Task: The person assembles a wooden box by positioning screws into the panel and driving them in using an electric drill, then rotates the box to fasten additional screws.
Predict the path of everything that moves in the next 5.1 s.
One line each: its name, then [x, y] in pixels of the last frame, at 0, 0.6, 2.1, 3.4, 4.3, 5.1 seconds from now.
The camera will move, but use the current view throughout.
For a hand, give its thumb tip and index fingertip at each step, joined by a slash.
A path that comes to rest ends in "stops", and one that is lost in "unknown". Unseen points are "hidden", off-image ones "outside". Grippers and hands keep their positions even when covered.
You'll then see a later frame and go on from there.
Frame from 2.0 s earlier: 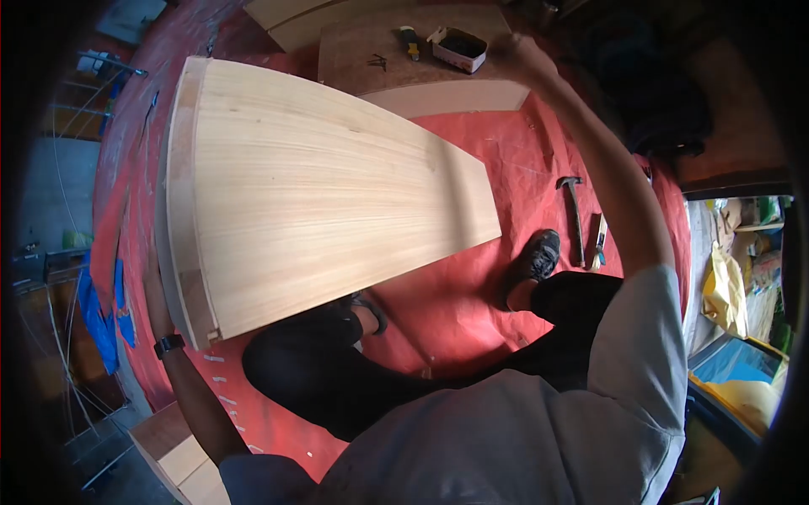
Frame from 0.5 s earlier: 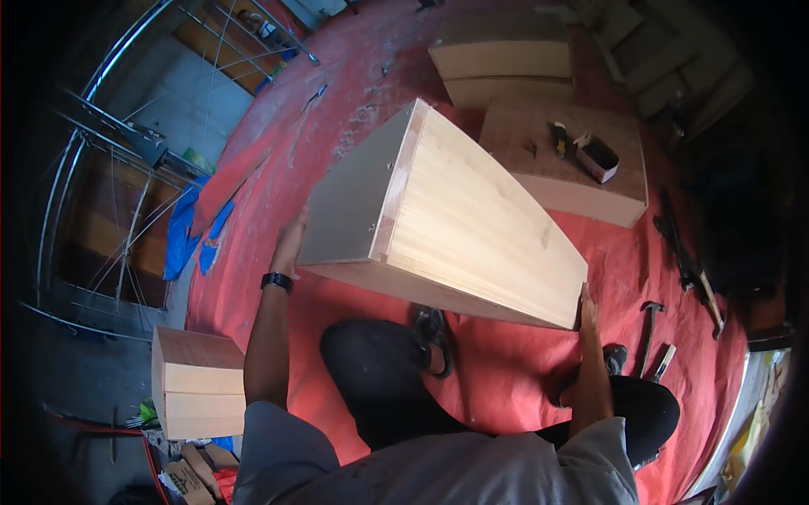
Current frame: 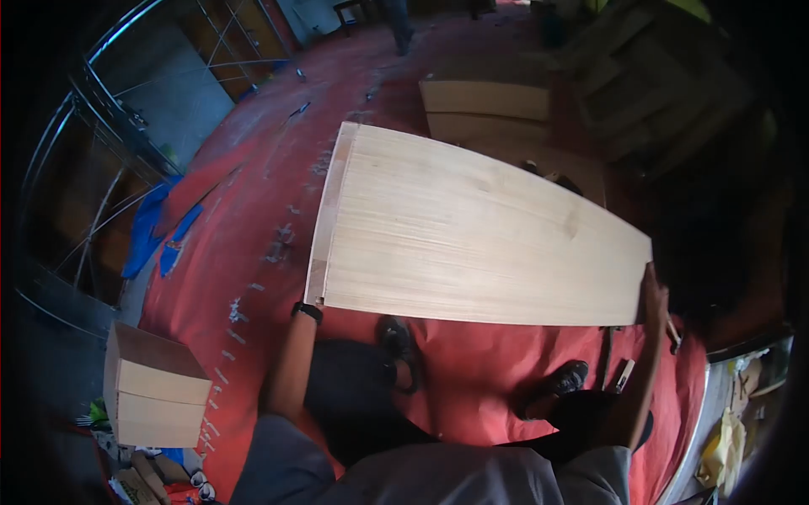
light plywood box: [474, 234] [584, 293] [553, 289] [551, 301] [551, 267] [530, 243]
left hand: [334, 249]/[350, 254] [453, 312]/[468, 319] [428, 324]/[439, 315] [450, 298]/[441, 265] [416, 231]/[438, 220] [396, 243]/[413, 235]
right hand: [649, 270]/[645, 274] [741, 297]/[747, 331] [679, 224]/[697, 253] [543, 177]/[567, 208] [663, 289]/[637, 282] [659, 292]/[634, 283]

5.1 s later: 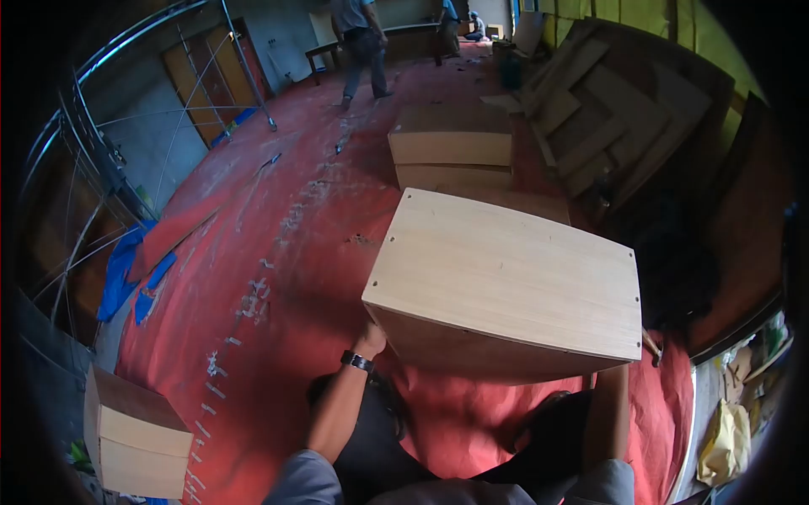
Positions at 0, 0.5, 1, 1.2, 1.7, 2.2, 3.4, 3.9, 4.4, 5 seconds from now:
light plywood box: [503, 290] [500, 300] [492, 307] [491, 308] [483, 301] [497, 303] [517, 309] [508, 304] stops
red cordless drill: hidden hidden hidden hidden hidden [658, 464] [582, 485] [613, 478] [708, 479] [748, 388]
black screw: [636, 299] [628, 302] [615, 298] [613, 296] [603, 283] [610, 285] hidden [611, 284] stops
left hand: [376, 301]/[391, 292] [378, 317]/[393, 306] [377, 325]/[389, 312] [370, 326]/[383, 315] [365, 269]/[366, 254] [576, 330]/[588, 295] [477, 297]/[477, 272] [470, 305]/[472, 276] [458, 305]/[461, 278] [455, 303]/[459, 277]
right hand: [631, 316]/[606, 312] [624, 301]/[599, 298] [617, 293]/[592, 291] [615, 292]/[589, 289] [613, 285]/[587, 281] [607, 281]/[583, 271] [573, 482]/[581, 484] [611, 472]/[610, 475] [699, 473]/[697, 469] [711, 351]/[722, 309]

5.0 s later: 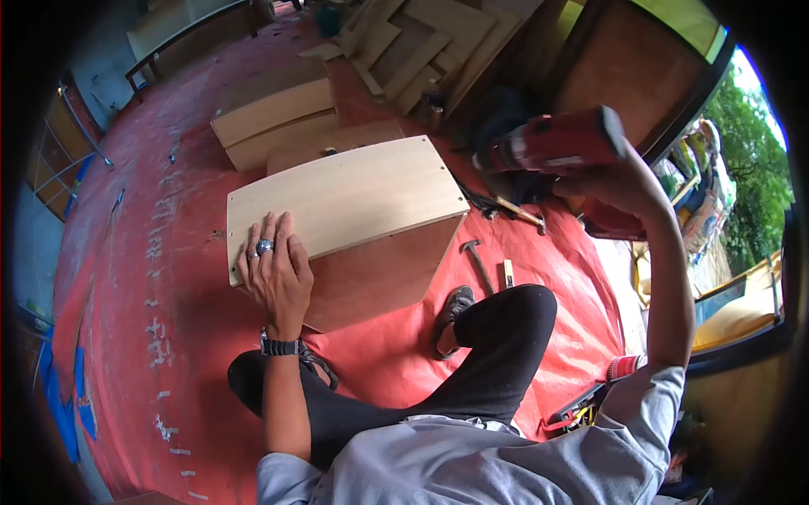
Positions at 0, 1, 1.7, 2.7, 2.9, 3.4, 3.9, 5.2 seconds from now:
red cordless drill: [575, 158] [464, 107] [410, 82] [397, 87] [402, 86] [464, 97] [466, 89] [369, 80]
left hand: [288, 239]/[284, 215] [285, 239]/[282, 213] [287, 240]/[282, 214] [286, 240]/[283, 213] [286, 238]/[284, 212] [427, 53]/[426, 58] [461, 53]/[468, 60] [454, 43]/[473, 72]
right hand: [564, 182]/[560, 144] [506, 158]/[498, 135] [483, 123]/[493, 94] [493, 117]/[501, 94] [495, 115]/[497, 92] [495, 137]/[512, 115] [469, 138]/[495, 139] [481, 134]/[492, 132]

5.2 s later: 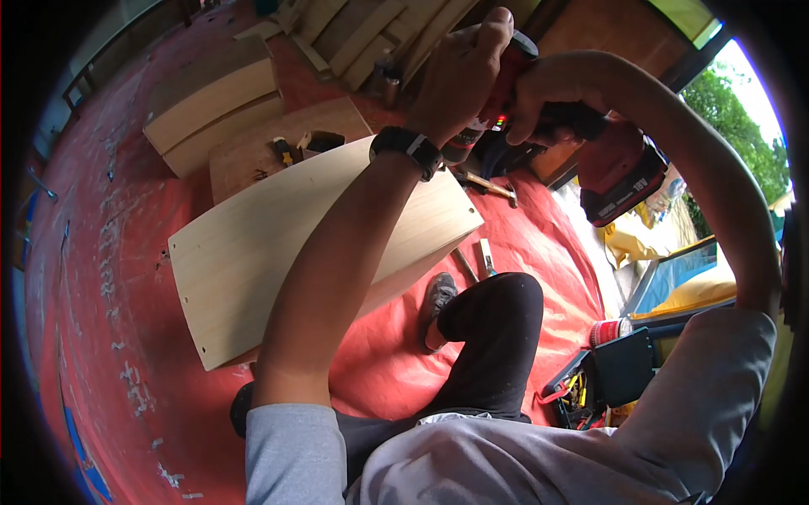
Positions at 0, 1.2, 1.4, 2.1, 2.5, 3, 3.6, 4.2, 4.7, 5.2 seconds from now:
red cordless drill: [531, 107] [530, 99] [530, 101] [588, 67] [416, 70] [135, 241] [133, 232] [138, 221] [98, 217] [98, 216]
left hand: [502, 15]/[508, 56] [440, 68]/[441, 77] [430, 162]/[428, 148] [410, 155]/[404, 156] [141, 288]/[137, 275] [177, 315]/[170, 296] [167, 313]/[159, 298] [151, 310]/[148, 295] [69, 263]/[59, 237] [69, 259]/[61, 231]
right hand: [514, 141]/[530, 139] [527, 137]/[540, 135] [529, 137]/[538, 134] [590, 106]/[589, 88] [419, 169]/[397, 117] [168, 305]/[169, 272] [174, 278]/[175, 251] [169, 265]/[174, 224] [163, 240]/[158, 190] [164, 241]/[158, 204]

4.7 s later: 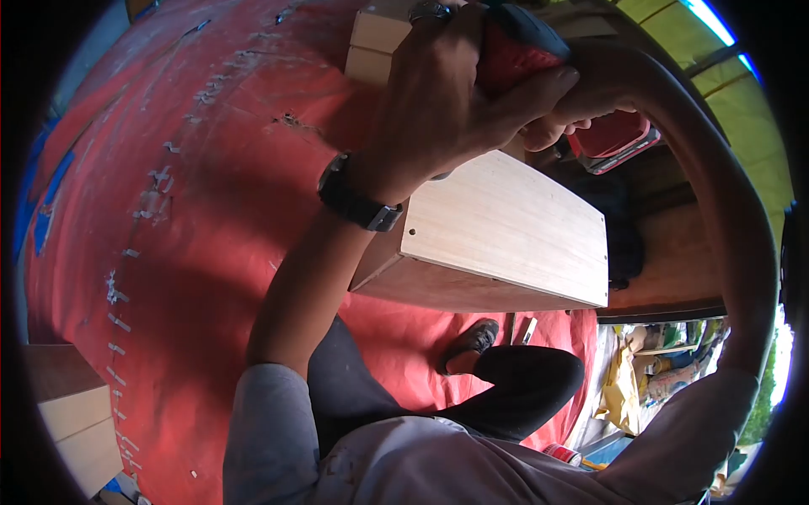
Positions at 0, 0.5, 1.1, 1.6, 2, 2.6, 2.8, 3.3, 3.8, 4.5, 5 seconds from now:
red cordless drill: [533, 73] [539, 76] [543, 96] [544, 105] [675, 169] [656, 221] [655, 221] [653, 222] [639, 229] stops
left hand: [571, 84]/[522, 30] [573, 83]/[532, 36] [530, 81]/[507, 43] [429, 184]/[425, 176] [344, 107]/[354, 104] [324, 163]/[331, 163] [329, 169]/[337, 166] [346, 143]/[345, 130] [586, 300]/[568, 237] [582, 377]/[574, 345] [473, 394]/[474, 375]
right hand: [544, 150]/[560, 121] [547, 153]/[558, 129] [559, 152]/[561, 136] [566, 161]/[569, 145] [651, 186]/[651, 174] [645, 220]/[639, 214] [644, 219]/[640, 213] [633, 237]/[630, 223] [640, 325]/[661, 294] [574, 382]/[582, 377] [619, 229]/[621, 227]

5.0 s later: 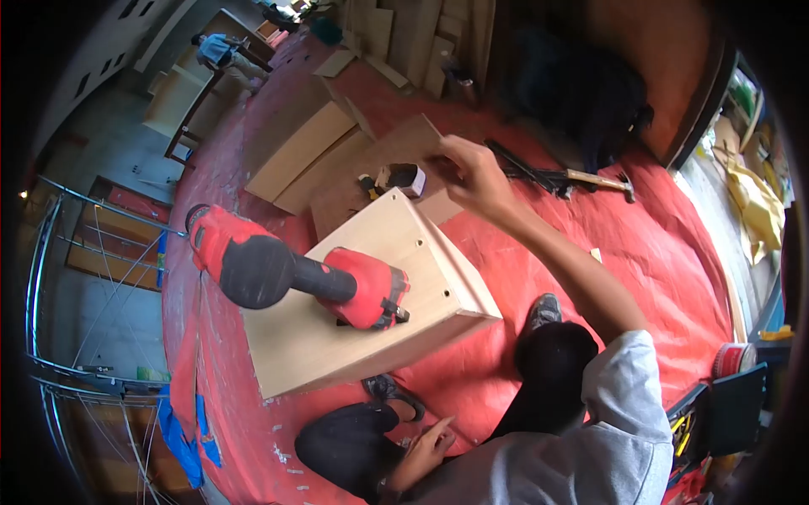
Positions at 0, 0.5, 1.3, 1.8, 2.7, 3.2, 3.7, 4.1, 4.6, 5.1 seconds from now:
red cordless drill: [291, 271] [291, 271] [291, 271] [291, 271] [291, 271] [291, 271] [291, 271] [291, 271] [291, 271] [282, 254]
left hand: [451, 437]/[453, 416] [443, 445]/[443, 430] [288, 448]/[284, 436] [298, 334]/[299, 323] [359, 239]/[356, 221] [362, 234]/[357, 220] [353, 234]/[352, 225] [343, 239]/[344, 235] [319, 283]/[319, 278] [293, 421]/[289, 415]
right hand: [430, 166]/[431, 158] [467, 158]/[465, 149] [530, 243]/[527, 206] [366, 317]/[398, 223] [546, 374]/[566, 308] [572, 353]/[594, 289] [594, 352]/[617, 298] [533, 357]/[538, 285] [486, 316]/[524, 261] [314, 313]/[333, 244]

